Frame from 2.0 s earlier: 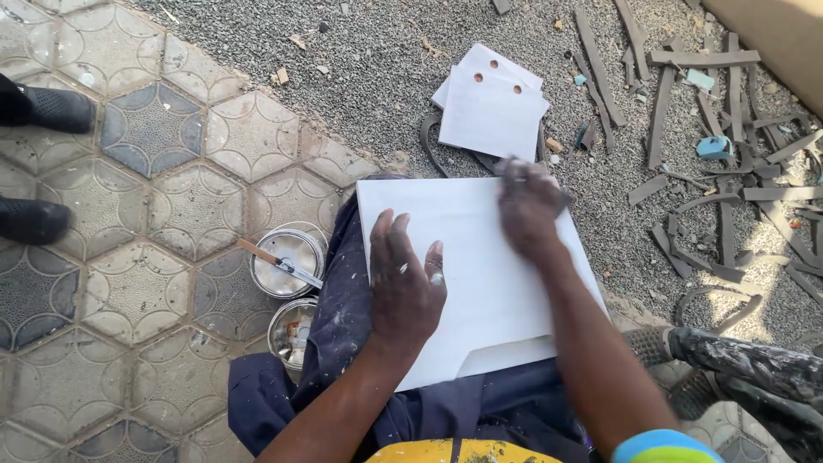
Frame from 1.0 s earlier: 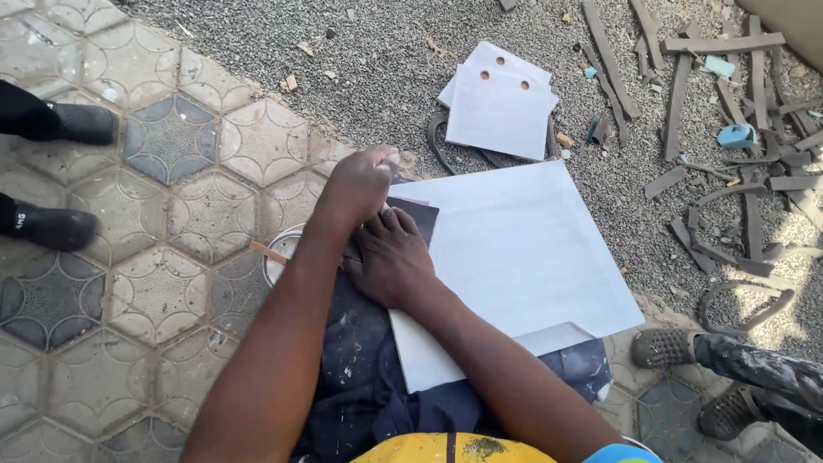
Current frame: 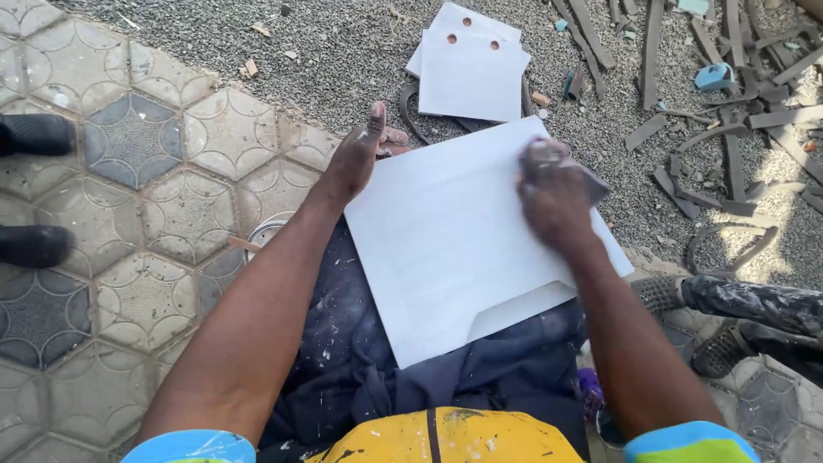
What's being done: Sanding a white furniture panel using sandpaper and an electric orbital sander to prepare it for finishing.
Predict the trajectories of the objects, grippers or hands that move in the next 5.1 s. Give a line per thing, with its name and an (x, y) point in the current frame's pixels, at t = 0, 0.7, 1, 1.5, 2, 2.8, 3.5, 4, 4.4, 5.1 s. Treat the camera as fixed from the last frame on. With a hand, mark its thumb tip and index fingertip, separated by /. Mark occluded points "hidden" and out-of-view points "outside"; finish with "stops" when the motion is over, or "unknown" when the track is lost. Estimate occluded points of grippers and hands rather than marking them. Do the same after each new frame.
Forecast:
white furniture panel with handle recess: (478, 238) (450, 253) (439, 256) (438, 252) (455, 244) (484, 240) (459, 242) (471, 243) (402, 225) (402, 225)
dark sandpaper sheet: (579, 184) (554, 262) (563, 228) (607, 242) (446, 241) (451, 244) (542, 209) (500, 171) (545, 183) (548, 191)
left hand: (378, 102)/(407, 138) (426, 156)/(409, 163) (417, 155)/(396, 167) (426, 156)/(397, 166) (417, 157)/(411, 165) (434, 139)/(429, 151) (439, 152)/(413, 156) (469, 131)/(458, 140) (562, 152)/(545, 153) (552, 178)/(530, 181)
right hand: (523, 183)/(527, 185) (503, 268)/(545, 234) (494, 229)/(512, 195) (537, 237)/(555, 206) (393, 260)/(408, 210) (383, 298)/(406, 235) (492, 213)/(517, 190) (496, 156)/(522, 143) (571, 182)/(557, 174) (509, 259)/(539, 254)

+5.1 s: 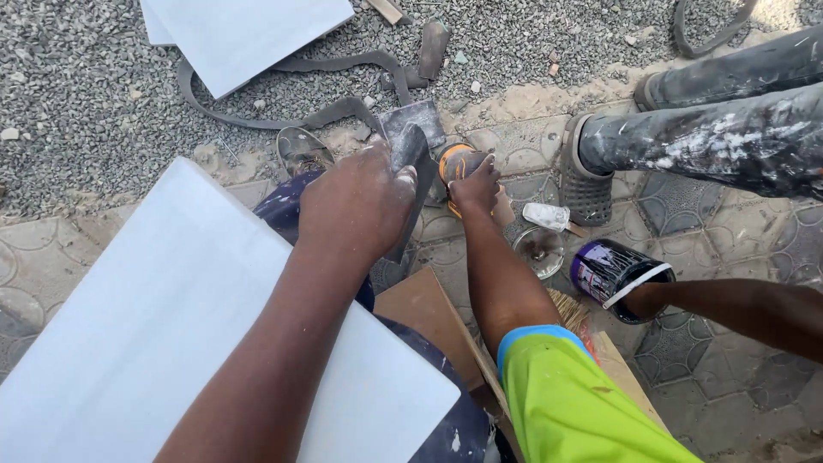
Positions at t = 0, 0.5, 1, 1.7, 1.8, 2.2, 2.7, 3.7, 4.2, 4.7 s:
dark sandpaper sheet: (409, 180) (115, 72) (125, 159) (54, 234) (53, 235) (43, 237) (48, 235) (36, 250) (22, 249) (45, 239)
orange and grey orbital sander: (463, 174) (449, 169) (415, 209) (258, 297) (259, 284) (236, 242) (257, 261) (209, 196) (184, 213) (244, 382)
left hand: (400, 167)/(382, 174) (41, 131)/(102, 122) (94, 190)/(144, 207) (73, 281)/(128, 258) (78, 280)/(126, 256) (66, 291)/(114, 260) (67, 286)/(114, 253) (43, 302)/(94, 268) (26, 308)/(78, 266) (37, 288)/(93, 261)
right hand: (459, 185)/(492, 157) (454, 185)/(491, 130) (454, 196)/(427, 5) (245, 288)/(142, 181) (266, 275)/(139, 181) (282, 222)/(117, 165) (312, 258)/(159, 195) (270, 176)/(90, 122) (242, 191)/(50, 141) (265, 404)/(143, 313)

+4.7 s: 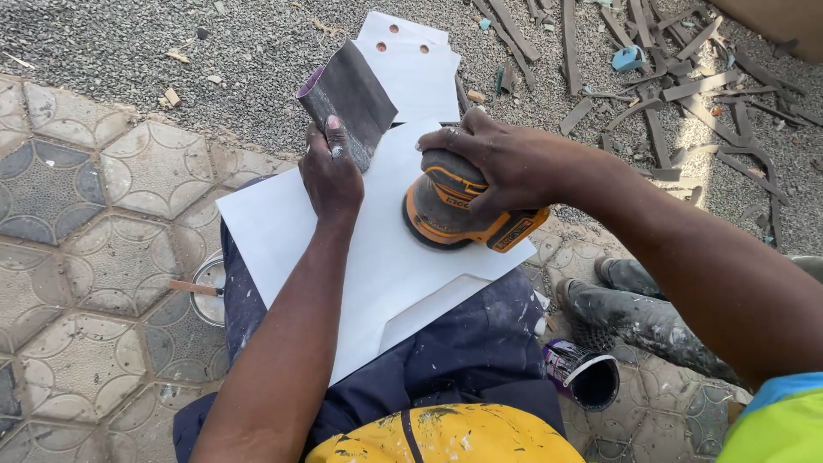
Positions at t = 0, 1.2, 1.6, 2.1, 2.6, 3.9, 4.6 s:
white furniture panel with handle recess: (378, 242) (378, 242) (378, 242) (378, 242) (378, 242) (407, 208) (393, 232)
dark sandpaper sheet: (348, 100) (500, 133) (508, 109) (474, 121) (468, 155) (365, 255) (442, 160)
orange and grey orbital sander: (465, 199) (470, 225) (453, 258) (479, 205) hidden hidden hidden
left hand: (333, 120)/(338, 132) (491, 149)/(473, 143) (500, 112)/(477, 98) (438, 101)/(441, 96) (411, 148)/(404, 121) (336, 142)/(302, 148) (300, 138)/(302, 169)
right hand: (477, 214)/(427, 142) (467, 225)/(495, 200) (458, 230)/(480, 213) (511, 138)/(506, 145) (553, 95)/(493, 118) (322, 315)/(308, 252) (395, 168)/(397, 165)

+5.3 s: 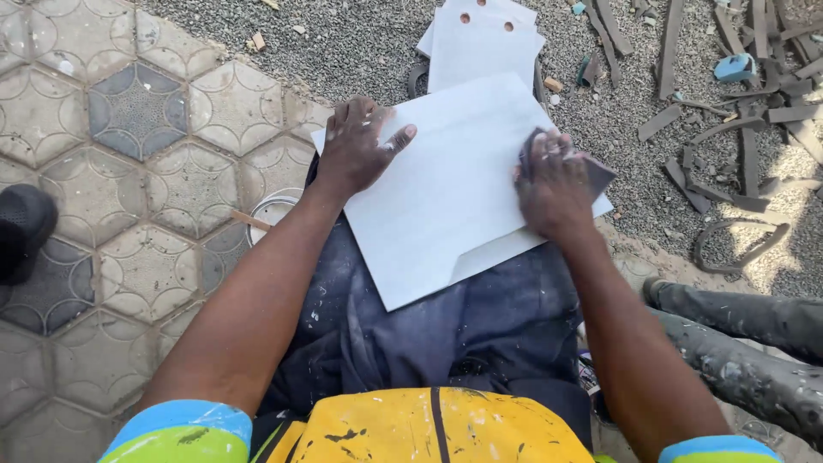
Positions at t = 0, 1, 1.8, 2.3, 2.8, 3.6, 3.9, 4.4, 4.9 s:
white furniture panel with handle recess: (453, 190) (468, 173) (476, 150) (468, 145) (492, 155) (491, 160) (493, 156) (499, 147) (500, 150)
dark sandpaper sheet: (572, 171) (613, 176) (461, 211) (551, 192) (550, 194) (576, 246) (566, 215) (536, 220) (558, 205)
left hand: (416, 122)/(391, 115) (454, 217)/(434, 169) (419, 160)/(406, 148) (453, 225)/(470, 189) (486, 246)/(522, 206) (517, 245)/(516, 199) (526, 205)/(512, 173) (529, 206)/(508, 168) (529, 199)/(509, 168)
right hand: (516, 169)/(539, 142) (562, 183)/(572, 149) (422, 248)/(415, 200) (560, 212)/(538, 191) (539, 198)/(547, 187) (577, 225)/(572, 225) (545, 197)/(561, 198) (519, 219)/(531, 234) (537, 206)/(546, 210)

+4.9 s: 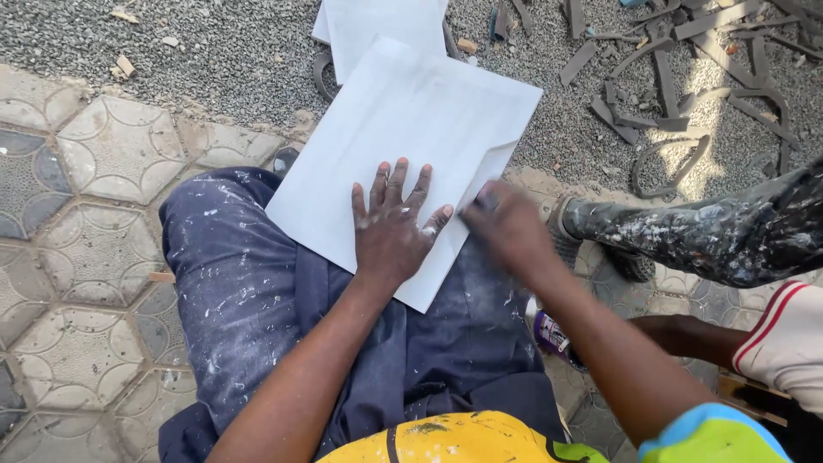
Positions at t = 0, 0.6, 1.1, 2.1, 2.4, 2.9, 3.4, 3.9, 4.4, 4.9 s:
dark sandpaper sheet: (485, 203) (513, 167) (513, 175) (472, 224) (488, 266) (484, 233) (499, 236) (473, 232) (475, 229) (475, 236)
left hand: (451, 209)/(426, 174) (452, 208)/(425, 170) (451, 211)/(425, 174) (455, 198)/(426, 163) (454, 195)/(424, 161) (472, 241)/(469, 205) (446, 203)/(439, 174) (443, 196)/(426, 167) stops
right hand: (463, 211)/(475, 208) (488, 154)/(501, 151) (495, 166)/(508, 162) (454, 217)/(468, 223) (463, 238)/(478, 242) (479, 218)/(490, 211) (490, 223)/(494, 238) (459, 211)/(482, 200) (456, 216)/(469, 209) (457, 224)/(467, 220)

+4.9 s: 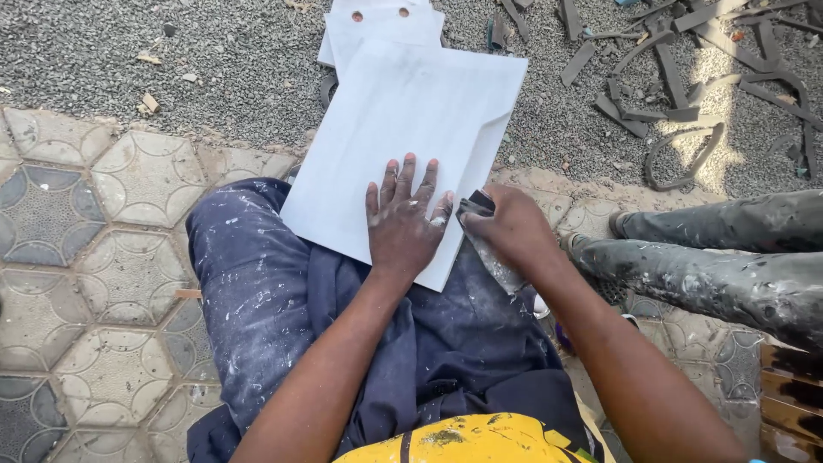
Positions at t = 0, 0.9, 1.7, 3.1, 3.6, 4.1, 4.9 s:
white furniture panel with handle recess: (406, 159) (407, 158) (401, 159) (398, 156) (399, 156) (398, 161) (400, 129)
dark sandpaper sheet: (482, 231) (481, 229) (519, 276) (520, 158) (528, 151) (550, 120) hidden
left hand: (448, 196)/(433, 166) (447, 194)/(431, 164) (452, 193)/(429, 161) (455, 230)/(431, 169) (454, 227)/(430, 165) (455, 231)/(431, 169) (314, 138)/(374, 115)
right hand: (463, 221)/(473, 216) (458, 219)/(467, 217) (483, 247)/(484, 240) (481, 186)/(473, 196) (483, 177)/(476, 186) (498, 141)/(491, 143) (472, 130)/(456, 139)

